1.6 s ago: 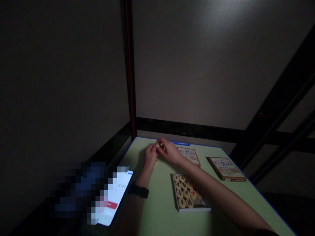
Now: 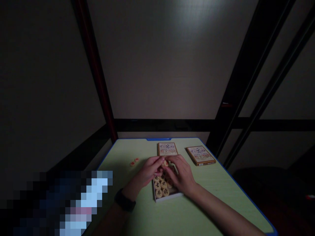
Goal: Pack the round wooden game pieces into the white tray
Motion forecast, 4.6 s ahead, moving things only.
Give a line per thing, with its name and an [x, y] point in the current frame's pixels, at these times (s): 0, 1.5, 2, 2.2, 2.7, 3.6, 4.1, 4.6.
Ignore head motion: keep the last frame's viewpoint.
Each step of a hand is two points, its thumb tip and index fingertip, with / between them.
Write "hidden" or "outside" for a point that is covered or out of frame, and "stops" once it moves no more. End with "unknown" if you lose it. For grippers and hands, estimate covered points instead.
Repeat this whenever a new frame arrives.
round wooden game piece: [165, 164] [178, 188] [176, 187] [177, 188] hidden hidden hidden hidden
left hand: [166, 159]/[167, 162] [164, 158]/[163, 160] [164, 159]/[163, 160] [163, 159]/[163, 160] [161, 159]/[163, 162] [160, 161]/[162, 164] [136, 164]/[134, 162] [127, 155]/[130, 153]
right hand: [166, 167]/[164, 160] [180, 192]/[177, 194] [178, 197]/[179, 196] [179, 197]/[181, 196] [178, 198]/[181, 197] [181, 199]/[181, 198] [171, 180]/[164, 182] [139, 161]/[135, 162]

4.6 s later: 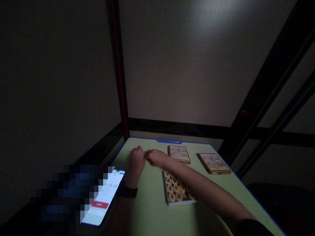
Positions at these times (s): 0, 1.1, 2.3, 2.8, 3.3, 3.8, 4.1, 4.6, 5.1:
printed box lid: [213, 163] [213, 163] [213, 163] [213, 163] [213, 163] [212, 163] [213, 163] [181, 176] [179, 185]
round wooden game piece with red mark: [147, 156] [185, 195] [185, 197] hidden hidden hidden hidden hidden hidden
round wooden game piece with red mark: hidden [170, 161] [176, 167] [188, 194] hidden hidden hidden hidden hidden
left hand: [139, 155]/[142, 153] [169, 162]/[171, 162] [183, 173]/[175, 170] [171, 158]/[170, 166] [171, 165]/[170, 171] [173, 167]/[172, 174] [170, 164]/[169, 174] [166, 156]/[167, 164] [169, 165]/[169, 168]
right hand: [149, 161]/[146, 161] [182, 205]/[183, 198] [180, 173]/[175, 169] [186, 193]/[182, 190] [188, 200]/[181, 198] [202, 168]/[204, 161] [206, 169]/[208, 159] [170, 184]/[175, 172] [180, 189]/[179, 178]

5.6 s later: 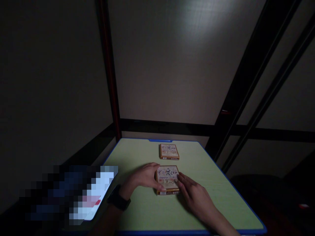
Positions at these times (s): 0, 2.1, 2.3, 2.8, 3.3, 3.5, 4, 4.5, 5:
printed box lid: [168, 178] [170, 148] [170, 149] [169, 156] [168, 170] [168, 170] [168, 169] [168, 170] [171, 170]
closed Chinese chess box: [169, 151] [170, 154] [171, 155] [170, 162] [169, 179] [170, 181] [171, 180] stops
left hand: [162, 192]/[164, 174] [162, 143]/[162, 140] [164, 145]/[163, 142] [163, 151]/[162, 148] [164, 173]/[161, 157] [161, 192]/[164, 160] [160, 190]/[159, 155] [152, 154]/[152, 165] [161, 165]/[158, 172]
right hand: [178, 183]/[175, 176] [175, 141]/[172, 141] [173, 143]/[171, 142] [172, 149]/[171, 147] [180, 184]/[173, 158] [182, 191]/[172, 159] [183, 187]/[171, 157] [182, 156]/[182, 164] [174, 164]/[182, 177]

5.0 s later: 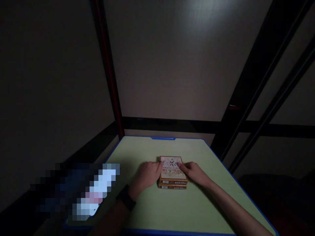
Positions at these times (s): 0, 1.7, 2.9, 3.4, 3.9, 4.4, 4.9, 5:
white square tray: hidden hidden hidden [158, 155] [155, 152] [142, 150] [135, 152] [135, 152]
printed box lid: [173, 168] [168, 159] [159, 154] [187, 147] [199, 162] stops
bunch of round wooden game pieces: hidden hidden hidden [158, 153] [154, 150] [139, 148] hidden hidden
left hand: [162, 164]/[160, 170] [150, 147]/[162, 154] [147, 148]/[161, 148] [146, 147]/[159, 146] [140, 146]/[155, 145] [133, 144]/[141, 139] [132, 146]/[137, 139] [131, 147]/[136, 140]
right hand: [176, 162]/[185, 175] [177, 160]/[179, 166] [159, 173]/[157, 142] [188, 155]/[185, 139] [198, 168]/[195, 153] [134, 141]/[137, 133] [129, 145]/[132, 141] [130, 145]/[132, 141]

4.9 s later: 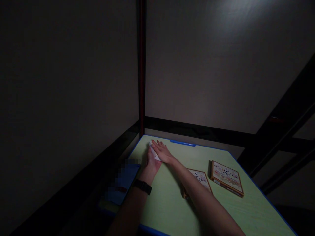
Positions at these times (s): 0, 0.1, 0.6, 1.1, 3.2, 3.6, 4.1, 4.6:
white square tray: [155, 152] [156, 153] [156, 156] [153, 161] [164, 145] [168, 144] [163, 145] [158, 146]
left hand: [153, 145]/[158, 140] [152, 146]/[157, 141] [151, 145]/[152, 144] [157, 163]/[154, 156] [163, 141]/[160, 136] [166, 141]/[163, 137] [160, 140]/[158, 136] [155, 140]/[152, 135]
right hand: [151, 144]/[152, 140] [152, 145]/[152, 141] [151, 152]/[150, 145] [149, 154]/[148, 147] [163, 139]/[158, 138] [165, 140]/[161, 144] [160, 145]/[158, 145] [160, 142]/[156, 147]

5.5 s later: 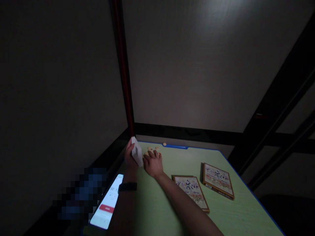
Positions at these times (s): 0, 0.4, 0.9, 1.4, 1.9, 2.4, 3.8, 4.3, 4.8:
white square tray: [135, 151] [129, 148] [135, 150] [180, 159] [184, 162] [184, 162] [184, 162] [184, 162] [189, 160]
printed box lid: [218, 180] [218, 180] [218, 180] [218, 180] [218, 180] [218, 180] [218, 175] [218, 158] [218, 158]
right hand: [144, 159]/[142, 157] [136, 183]/[132, 179] [149, 160]/[146, 165] [185, 157]/[185, 155] [167, 146]/[163, 145] [164, 149]/[160, 149] [215, 186]/[208, 171] [205, 167]/[198, 158] [194, 179]/[188, 166]

